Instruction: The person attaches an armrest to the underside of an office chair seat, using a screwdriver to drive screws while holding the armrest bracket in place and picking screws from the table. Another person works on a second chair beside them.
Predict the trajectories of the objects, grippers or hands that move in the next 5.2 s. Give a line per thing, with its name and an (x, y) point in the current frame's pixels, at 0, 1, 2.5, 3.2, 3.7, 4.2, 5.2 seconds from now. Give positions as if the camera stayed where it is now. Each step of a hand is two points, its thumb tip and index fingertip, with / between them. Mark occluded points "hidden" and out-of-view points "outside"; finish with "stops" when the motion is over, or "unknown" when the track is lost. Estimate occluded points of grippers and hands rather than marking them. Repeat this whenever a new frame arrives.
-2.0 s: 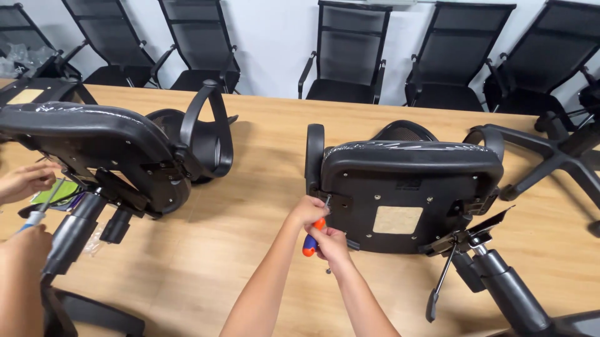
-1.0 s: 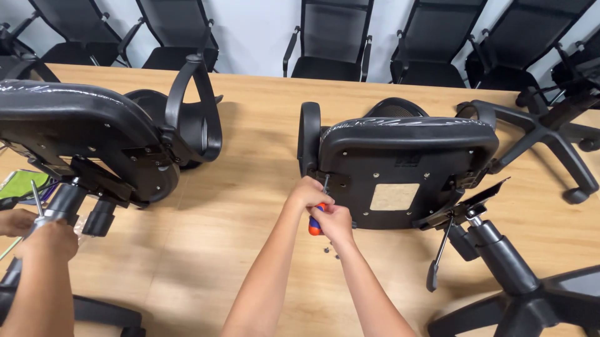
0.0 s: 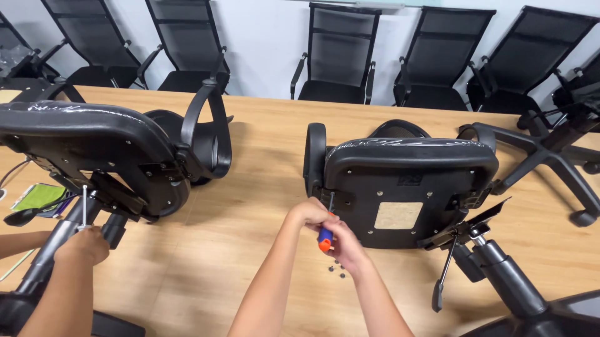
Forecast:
orange and blue screwdriver: (327, 228) (328, 220) (322, 219) (334, 221) (332, 230) (339, 241) (345, 249)
left hand: (336, 221)/(326, 222) (336, 246)/(319, 229) (330, 224)/(330, 232) (339, 224)/(341, 227) (331, 208)/(326, 227) (338, 193)/(330, 194) (321, 259)/(323, 258)
right hand: (324, 223)/(326, 222) (321, 224)/(323, 232) (325, 216)/(321, 217) (327, 207)/(329, 215) (335, 211)/(327, 208) (332, 223)/(334, 215) (343, 230)/(338, 228)

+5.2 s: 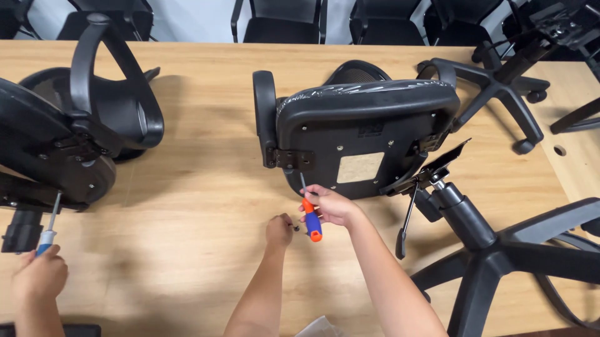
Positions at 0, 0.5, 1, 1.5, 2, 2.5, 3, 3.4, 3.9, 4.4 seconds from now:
orange and blue screwdriver: (310, 213) (300, 209) (297, 209) (294, 210) (293, 212) (292, 213) (293, 208) (293, 210) (299, 209) (294, 209)
small dark screw: (293, 227) (290, 198) (296, 172) (296, 173) (295, 174) (295, 174) (296, 173) (301, 173) (298, 171) (297, 169)
left hand: (288, 224)/(290, 223) (288, 200)/(286, 192) (297, 179)/(294, 173) (296, 178)/(293, 171) (296, 179)/(292, 172) (295, 179)/(292, 174) (297, 177)/(296, 174) stops
right hand: (306, 194)/(301, 193) (298, 191)/(294, 191) (297, 190)/(290, 189) (298, 190)/(289, 189) (297, 192)/(288, 190) (297, 195)/(287, 192) (298, 192)/(290, 201) (300, 195)/(290, 202) (305, 195)/(295, 200) (299, 191)/(289, 204)

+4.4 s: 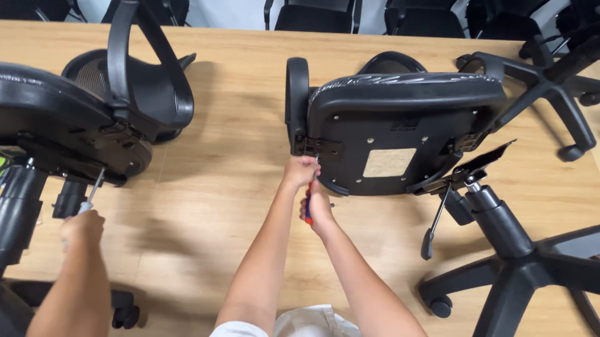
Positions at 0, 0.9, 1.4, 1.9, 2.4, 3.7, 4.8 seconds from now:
orange and blue screwdriver: (310, 197) (310, 192) (320, 191) stops
right hand: (317, 178)/(306, 190) (316, 174)/(307, 185) (326, 179)/(316, 178) (331, 183)/(317, 184) (326, 178)/(312, 186) (328, 180)/(315, 188) (324, 180)/(315, 191)

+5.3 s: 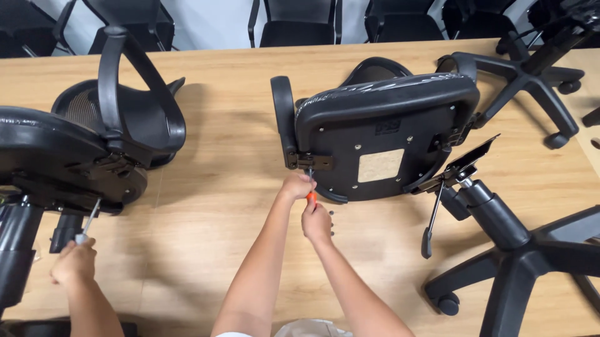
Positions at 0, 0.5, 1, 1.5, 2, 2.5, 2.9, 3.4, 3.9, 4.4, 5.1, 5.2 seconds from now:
orange and blue screwdriver: (312, 198) (314, 202) (314, 203) (308, 200) (311, 205) (310, 207) (313, 207) (313, 213) (314, 211) (318, 217) stops
black office chair seat with backrest: (385, 133) (385, 133) (385, 133) (385, 133) (383, 133) (388, 138) (389, 137) (385, 137) (380, 136) (397, 138) stops
black armrest with mounting bracket: (284, 117) (284, 117) (284, 117) (284, 117) (284, 117) (284, 117) (284, 117) (271, 119) (267, 116) (268, 112) stops
left hand: (315, 185)/(313, 185) (316, 183)/(312, 180) (315, 182)/(309, 178) (311, 180)/(312, 179) (306, 139)/(295, 101) (314, 136)/(314, 112) (306, 141)/(305, 107) (279, 134)/(269, 126) (277, 134)/(272, 127) (284, 124)/(279, 116) stops
right hand: (313, 195)/(305, 210) (316, 195)/(309, 199) (321, 197)/(308, 201) (312, 192)/(303, 201) (314, 197)/(307, 205) (308, 202)/(303, 211) (316, 198)/(302, 201) (318, 198)/(302, 207) (309, 207)/(313, 213) (324, 206)/(312, 218) (315, 204)/(314, 215) (314, 202)/(318, 210)

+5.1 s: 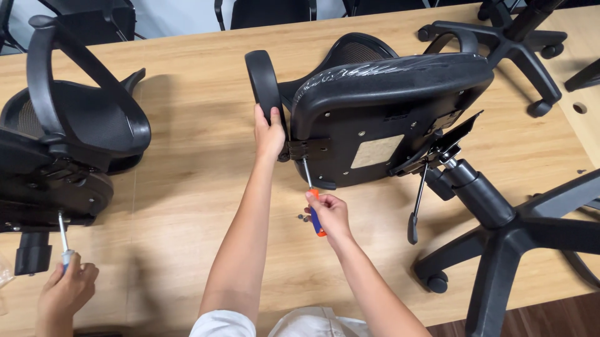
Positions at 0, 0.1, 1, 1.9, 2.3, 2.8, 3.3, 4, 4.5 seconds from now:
orange and blue screwdriver: (314, 203) (312, 204) (321, 202) (319, 202) (322, 192) (322, 172) (318, 167) (318, 168) (323, 180)
black armrest with mounting bracket: (266, 95) (266, 95) (268, 98) (268, 100) (267, 100) (264, 99) (260, 103) (267, 105) (253, 96)
left hand: (274, 107)/(267, 99) (274, 107)/(267, 99) (276, 110)/(270, 103) (275, 112)/(269, 106) (274, 111)/(269, 105) (273, 111)/(267, 105) (271, 117)/(264, 111) (276, 123)/(273, 119) (284, 132)/(252, 83)
right hand: (309, 192)/(309, 202) (309, 190)/(313, 197) (321, 183)/(303, 183) (317, 182)/(304, 180) (317, 196)/(317, 176) (303, 160)/(311, 160) (302, 158)/(309, 162) (306, 160)/(311, 163) (312, 171)/(314, 169)

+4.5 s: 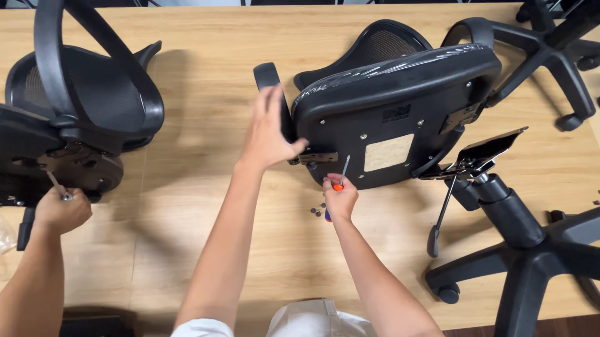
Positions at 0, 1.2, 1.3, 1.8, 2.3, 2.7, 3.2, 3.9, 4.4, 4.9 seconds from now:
orange and blue screwdriver: (337, 187) (324, 204) (325, 203) (324, 206) (323, 206) (323, 205) (326, 206) (325, 206) (323, 203) (319, 204)
black office chair seat with backrest: (394, 113) (403, 114) (405, 115) (405, 119) (405, 120) (406, 123) stops
black armrest with mounting bracket: (273, 98) (264, 107) (264, 107) (274, 95) (270, 97) (269, 101) (266, 102) stops
left hand: (302, 137)/(273, 83) (316, 166)/(308, 93) (314, 163)/(309, 94) (324, 148)/(319, 83) (322, 149)/(316, 83) stops
right hand: (327, 176)/(330, 175) (317, 192)/(315, 179) (318, 193)/(317, 180) (323, 192)/(317, 187) (320, 194)/(314, 193) (322, 192)/(316, 191) (327, 193)/(318, 190) (324, 193)/(316, 192) (319, 189)/(311, 188) (322, 191)/(310, 196)

